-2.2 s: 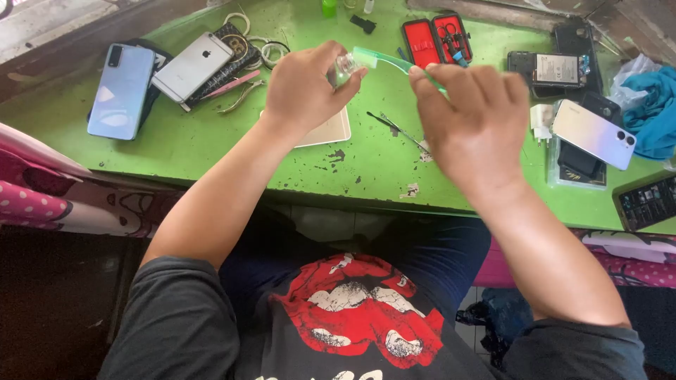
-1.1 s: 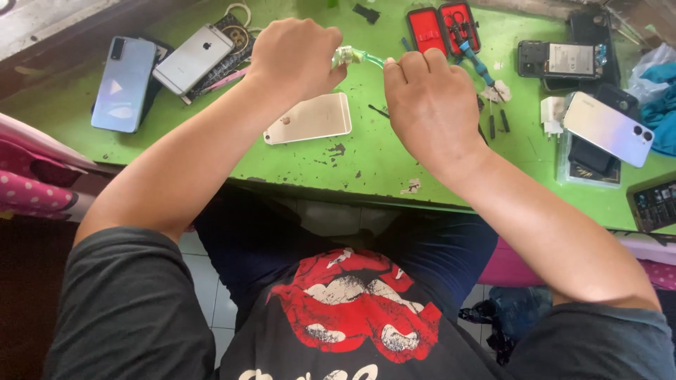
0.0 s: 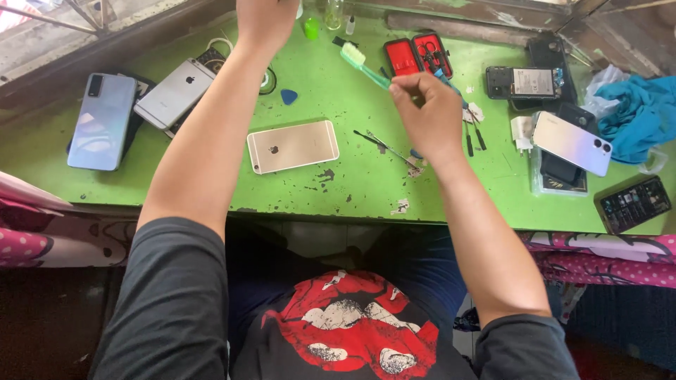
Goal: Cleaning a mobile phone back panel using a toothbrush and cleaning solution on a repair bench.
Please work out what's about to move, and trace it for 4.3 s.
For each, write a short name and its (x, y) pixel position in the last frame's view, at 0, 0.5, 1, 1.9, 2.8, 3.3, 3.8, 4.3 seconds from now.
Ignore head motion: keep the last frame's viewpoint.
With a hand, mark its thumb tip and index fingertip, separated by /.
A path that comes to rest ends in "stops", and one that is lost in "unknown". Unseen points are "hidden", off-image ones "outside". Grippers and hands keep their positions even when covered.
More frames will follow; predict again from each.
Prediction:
green toothbrush: (387, 83) (398, 117) (398, 136) (394, 157) (377, 167) (374, 144) (351, 140) (365, 130)
gold iPhone: (293, 147) (293, 147) (293, 147) (320, 148) (332, 155) (332, 123) (326, 107) (327, 107)
left hand: outside (306, 0)/outside (326, 59)/(318, 47) (328, 175)/(334, 120) (315, 171)/(353, 130) (323, 142)/(343, 99) (328, 105)/(340, 93) (325, 106)/(338, 96)
right hand: (398, 88)/(393, 88) (410, 126)/(406, 121) (411, 146)/(409, 138) (401, 171)/(399, 154) (387, 181)/(380, 178) (379, 164)/(374, 159) (366, 151)/(361, 147) (371, 149)/(368, 146)

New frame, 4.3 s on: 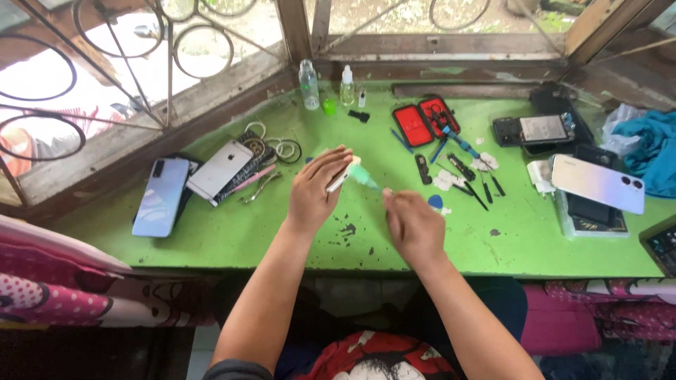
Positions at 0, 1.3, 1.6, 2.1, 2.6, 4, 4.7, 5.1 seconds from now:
green toothbrush: (380, 189) (373, 196) (367, 205) (363, 206) (366, 204) (379, 196) (381, 195) (377, 191)
right hand: (387, 205)/(384, 204) (386, 207)/(385, 210) (382, 214)/(377, 213) (382, 213)/(371, 211) (383, 213)/(369, 207) (387, 207)/(378, 200) stops

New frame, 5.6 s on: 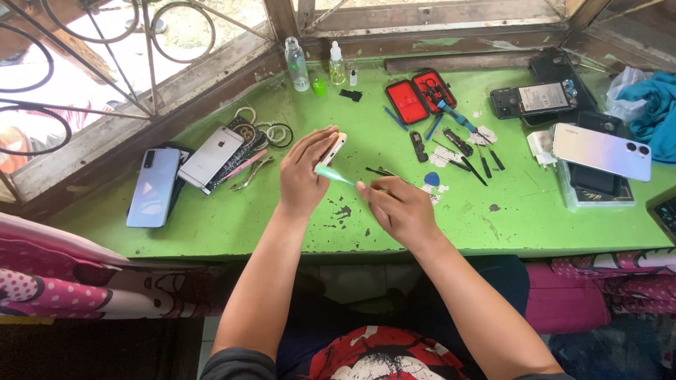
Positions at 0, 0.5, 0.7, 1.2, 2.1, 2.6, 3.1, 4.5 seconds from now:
green toothbrush: (354, 184) (362, 180) (364, 171) (374, 168) (373, 156) stops
gold iPhone: (330, 152) (327, 154) (327, 155) (326, 157) (310, 183) (311, 198) (311, 198) (328, 199)
small glass bottle of yellow liquid: (337, 72) (337, 72) (337, 72) (337, 72) (337, 72) (334, 77) (356, 71) (356, 128)
white dropper cap with pipette: (336, 53) (336, 53) (336, 53) (336, 53) (336, 53) (333, 54) (367, 43) (378, 113)
left hand: (328, 150)/(336, 139) (329, 150)/(337, 140) (329, 149)/(337, 139) (328, 150)/(336, 141) (323, 194)/(339, 189) (341, 206)/(357, 192) (341, 218)/(363, 186) (360, 142)/(352, 120)
right hand: (372, 191)/(359, 186) (377, 189)/(364, 182) (378, 184)/(368, 177) (385, 181)/(378, 168) (361, 116)/(367, 109) (328, 68)/(338, 57) (360, 58)/(373, 60) (355, 110)/(376, 128)

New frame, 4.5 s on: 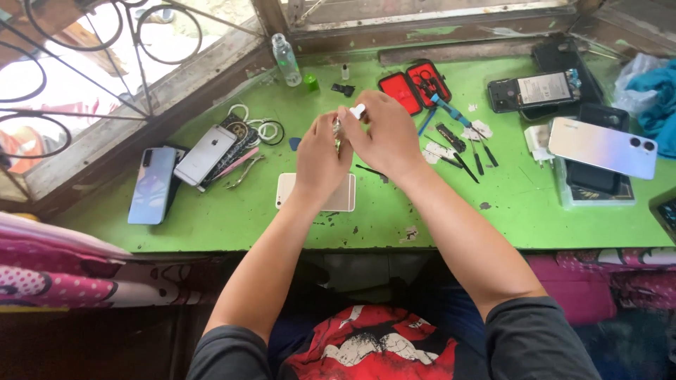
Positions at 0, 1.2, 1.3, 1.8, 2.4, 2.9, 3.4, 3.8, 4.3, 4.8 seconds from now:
small glass bottle of yellow liquid: (338, 126) (312, 138) (310, 136) (309, 136) (311, 133) (333, 63) (323, 58) (324, 65) stops
white dropper cap with pipette: (356, 112) (293, 116) (291, 116) (290, 120) (306, 83) (408, 61) (421, 60) (416, 64) (406, 67) (360, 95)
left hand: (347, 138)/(338, 116) (332, 132)/(321, 137) (331, 131)/(322, 135) (328, 131)/(320, 135) (333, 127)/(322, 129) (346, 66)/(328, 49) (327, 69)/(318, 64) (329, 78)/(303, 49) (331, 219)/(337, 172) (331, 215)/(338, 158)
right hand: (335, 108)/(359, 124) (302, 120)/(302, 92) (308, 116)/(298, 92) (302, 106)/(302, 109) (317, 88)/(316, 65) (416, 55)/(425, 39) (427, 54)/(438, 40) (423, 59)/(434, 45) (413, 61)/(418, 48) (366, 89)/(372, 72)

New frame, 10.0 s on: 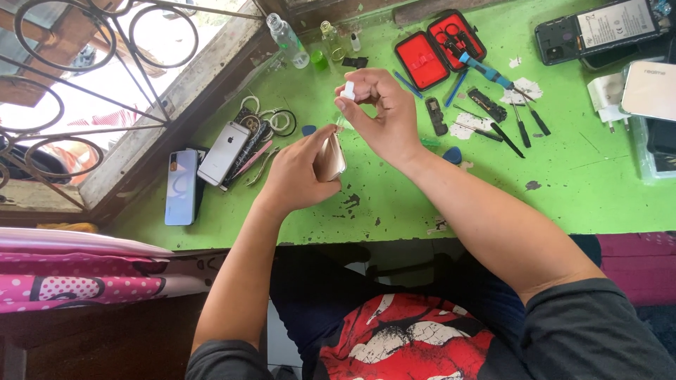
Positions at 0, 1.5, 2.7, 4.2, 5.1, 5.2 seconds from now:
gold iPhone: (328, 159) (318, 179) stops
small glass bottle of yellow liquid: (333, 43) (333, 43) (362, 118) (353, 121) (346, 39) (346, 41)
white dropper cap with pipette: (346, 95) (316, 9) (326, 113) hidden (319, 19) (320, 20)
left hand: (334, 182)/(338, 130) (360, 193)/(344, 154) (349, 122)/(341, 104) (350, 130)/(336, 136) (324, 106)/(315, 105) (328, 106)/(317, 105)
right hand: (340, 100)/(348, 80) (316, 17)/(310, 2) (319, 118)/(332, 111) (305, 123)/(335, 116) (315, 26)/(326, 19) (316, 27)/(327, 22)

